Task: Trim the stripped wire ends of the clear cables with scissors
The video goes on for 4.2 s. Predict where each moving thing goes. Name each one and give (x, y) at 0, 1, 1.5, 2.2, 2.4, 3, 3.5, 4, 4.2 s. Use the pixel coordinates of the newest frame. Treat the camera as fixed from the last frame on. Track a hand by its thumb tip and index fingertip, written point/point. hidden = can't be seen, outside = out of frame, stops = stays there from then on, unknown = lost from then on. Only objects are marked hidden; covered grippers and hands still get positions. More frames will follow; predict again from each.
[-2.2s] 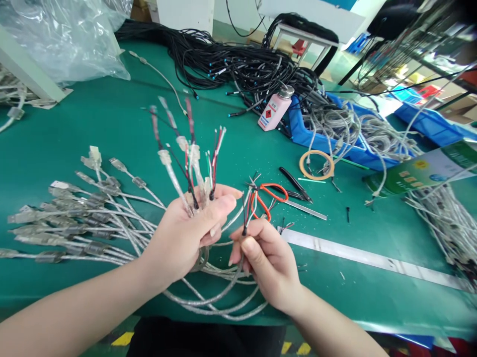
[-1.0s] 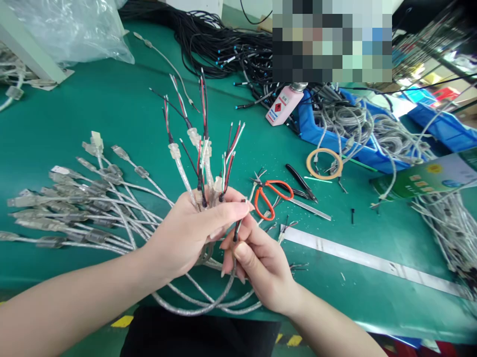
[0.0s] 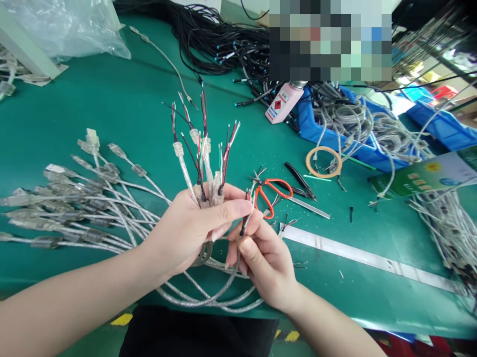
bunch of clear cables: (204, 196) (197, 197) (202, 196) (208, 199) (208, 200) (199, 198) (199, 184) (209, 189) (215, 187)
clear cable with stripped end: (241, 236) (232, 242) (252, 233) (241, 239) (242, 239) (236, 238) (249, 213) (251, 215) hidden
left hand: (251, 201)/(248, 207) (242, 204)/(237, 217) (246, 201)/(250, 209) (251, 210)/(251, 225) (253, 212)/(256, 223) (247, 202)/(248, 219) (228, 176)/(236, 180) (229, 178)/(240, 180) (231, 180)/(241, 182)
right hand: (241, 238)/(239, 244) (230, 252)/(235, 254) (248, 239)/(245, 244) (241, 243)/(235, 249) (241, 242)/(235, 249) (235, 242)/(235, 248) (240, 219)/(245, 225) (247, 214)/(257, 231) (251, 215)/(236, 209)

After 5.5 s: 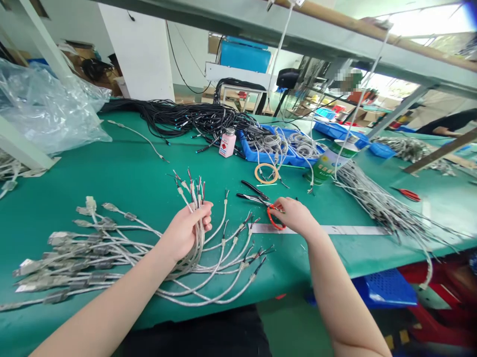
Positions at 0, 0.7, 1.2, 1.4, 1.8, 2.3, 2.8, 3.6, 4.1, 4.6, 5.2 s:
bunch of clear cables: (197, 213) (202, 216) (205, 216) (204, 213) (198, 212) (182, 211) (186, 213) (185, 211) (183, 213) stops
clear cable with stripped end: hidden hidden hidden hidden hidden (218, 207) (212, 213) (210, 215) (208, 225) stops
left hand: (213, 206)/(211, 205) (215, 214)/(216, 212) (219, 219)/(218, 214) (218, 217)/(217, 213) (218, 210)/(211, 211) (206, 200)/(204, 207) (211, 207)/(211, 212) (211, 208)/(207, 212) (207, 207)/(206, 210) (206, 207)/(206, 213) (206, 205)/(206, 207)

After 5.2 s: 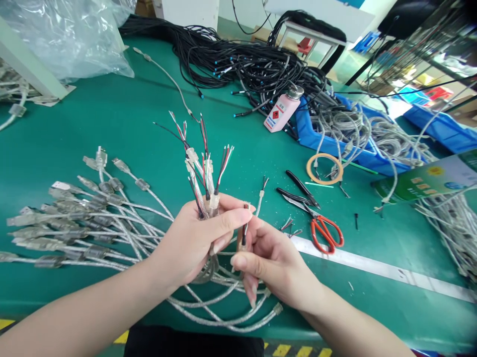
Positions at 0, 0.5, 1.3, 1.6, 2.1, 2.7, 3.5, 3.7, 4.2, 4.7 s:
bunch of clear cables: (207, 208) (206, 208) (185, 195) (196, 190) (230, 213) (212, 213) (205, 207) stops
clear cable with stripped end: hidden hidden hidden hidden hidden (255, 234) (241, 246) (236, 248) (234, 252) (232, 251)
left hand: (250, 211)/(249, 215) (247, 208)/(243, 219) (226, 188)/(224, 200) (224, 182)/(231, 185) (258, 225)/(252, 215) (256, 214)/(255, 219) (245, 207)/(249, 221) (249, 210)/(246, 216) (246, 211)/(242, 216) (244, 209)/(241, 218)
right hand: (233, 258)/(246, 251) (232, 255)/(246, 249) (199, 304)/(222, 276) (248, 216)/(252, 206) (277, 205)/(269, 203) (257, 233)/(252, 230) (239, 250)/(238, 246) (235, 251)/(239, 254) (234, 258)/(235, 257) (231, 258)/(234, 260)

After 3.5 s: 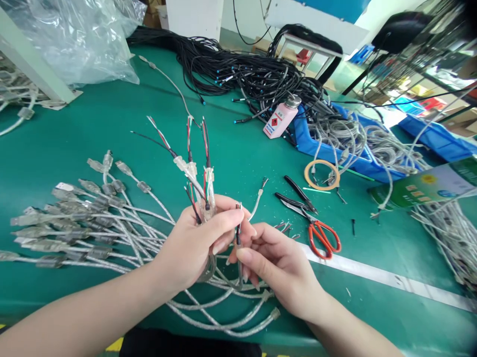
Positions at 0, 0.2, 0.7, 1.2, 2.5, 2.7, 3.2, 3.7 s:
bunch of clear cables: (205, 210) (203, 210) (202, 211) (201, 210) (193, 207) (196, 206) (198, 216) (205, 222)
orange-handled scissors: (313, 224) (313, 224) (313, 224) (313, 224) (311, 224) (313, 224) (329, 222) (305, 267)
clear cable with stripped end: (238, 248) (234, 250) (232, 254) (230, 253) (227, 254) (229, 254) (229, 275) (226, 288)
left hand: (243, 211)/(246, 224) (247, 214)/(244, 219) (244, 214)/(240, 219) (242, 212)/(240, 221) (241, 206)/(239, 212) (240, 206)/(237, 213) (249, 224)/(246, 232) (253, 240)/(248, 249)
right hand: (237, 252)/(236, 248) (233, 254)/(236, 256) (232, 260)/(233, 259) (229, 260)/(232, 262) (313, 228)/(317, 228) (320, 225)/(319, 218) (322, 226)/(319, 220) (280, 292)/(280, 279)

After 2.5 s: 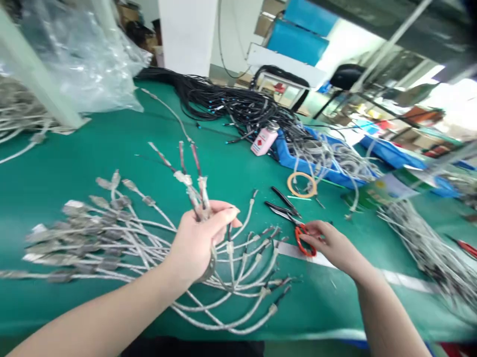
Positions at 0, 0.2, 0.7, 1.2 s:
bunch of clear cables: (201, 211) (204, 210) (206, 217) (211, 222)
orange-handled scissors: (297, 227) (299, 228) (310, 223) (288, 250)
clear cable with stripped end: (230, 247) (231, 247) (233, 261) (231, 271)
left hand: (238, 209)/(237, 214) (238, 209)/(236, 215) (245, 222)/(243, 228) (249, 234)/(246, 240)
right hand: (299, 230)/(303, 231) (305, 228)/(304, 222) (305, 227)/(303, 223) (272, 271)/(273, 267)

